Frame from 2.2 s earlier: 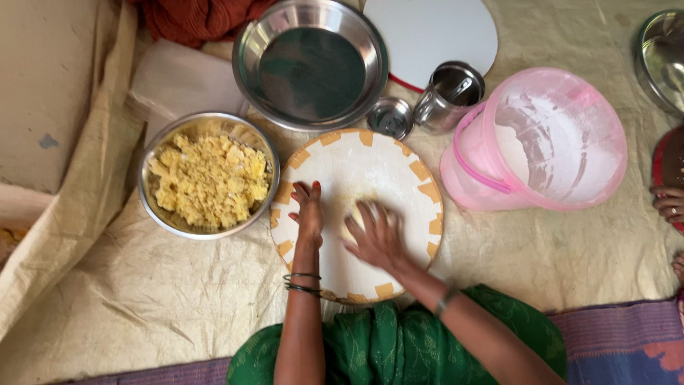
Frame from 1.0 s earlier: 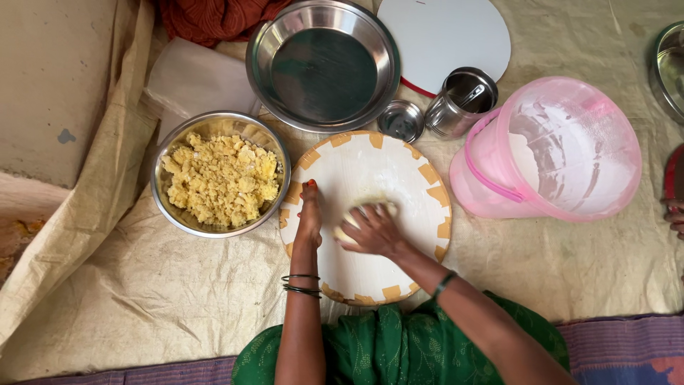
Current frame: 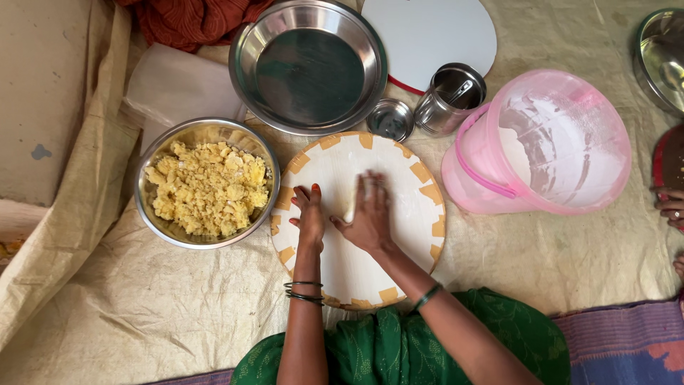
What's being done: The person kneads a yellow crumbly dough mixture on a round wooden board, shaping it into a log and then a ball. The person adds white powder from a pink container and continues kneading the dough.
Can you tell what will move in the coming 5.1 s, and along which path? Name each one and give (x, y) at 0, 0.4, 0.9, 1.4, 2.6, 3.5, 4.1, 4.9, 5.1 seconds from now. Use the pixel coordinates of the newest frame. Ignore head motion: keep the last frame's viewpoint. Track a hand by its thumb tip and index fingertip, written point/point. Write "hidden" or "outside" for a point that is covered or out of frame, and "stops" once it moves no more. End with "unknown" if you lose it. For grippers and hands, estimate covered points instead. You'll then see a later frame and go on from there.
pale yellow dough piece: (369, 195) (371, 162) (377, 203) (372, 192) (374, 216) (365, 196) (372, 227) (364, 188) (358, 171)
right hand: (340, 211)/(361, 176) (357, 156)/(363, 146) (361, 206)/(373, 194) (351, 200)/(366, 183) (360, 222)/(368, 209) (378, 200)/(376, 199) (350, 258)/(351, 223) (330, 185)/(343, 177) (344, 162)/(351, 158)

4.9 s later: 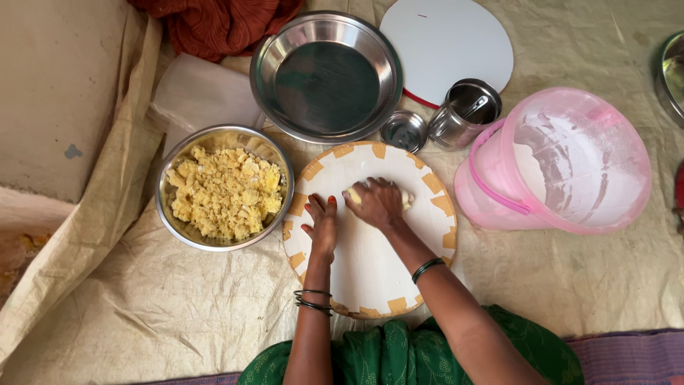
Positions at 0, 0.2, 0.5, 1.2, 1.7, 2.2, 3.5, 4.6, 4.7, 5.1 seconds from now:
pale yellow dough piece: (377, 199) (372, 182) (385, 205) (380, 237) (379, 216) (389, 194) (383, 238) (387, 234) (394, 244) (380, 209)
right hand: (344, 194)/(357, 187) (358, 172)/(365, 169) (364, 252)/(365, 218) (367, 257)/(370, 228) (348, 228)/(365, 207) (365, 201)/(380, 186) (356, 254)/(357, 227) (359, 264)/(349, 239) (363, 281)/(355, 251) (334, 203)/(337, 175)

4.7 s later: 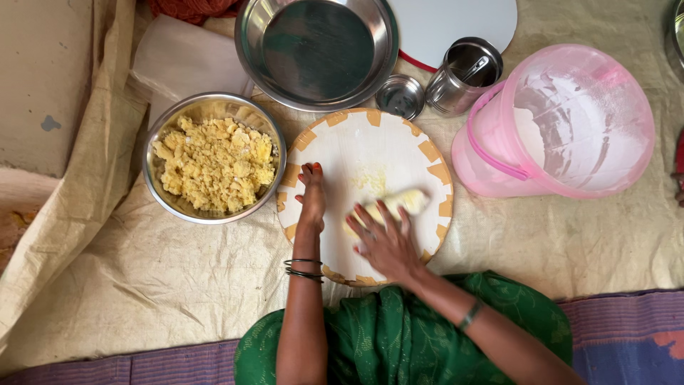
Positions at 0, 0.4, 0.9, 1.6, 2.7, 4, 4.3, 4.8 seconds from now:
pale yellow dough piece: (387, 210) (373, 175) (377, 196) (377, 170) (377, 173) (382, 193) (374, 162) (382, 200)
left hand: (316, 165)/(305, 166) (314, 164)/(304, 165) (317, 163)/(302, 165) (322, 162)/(301, 162) (320, 162)/(300, 163) (297, 155)/(304, 158) (287, 156)/(284, 155) (292, 153)/(286, 154)
right hand: (355, 247)/(347, 217) (325, 170)/(328, 140) (343, 222)/(350, 186) (379, 137)/(378, 114) (368, 167)/(359, 142) (334, 216)/(336, 184) (302, 147)/(307, 117) (319, 233)/(323, 205)

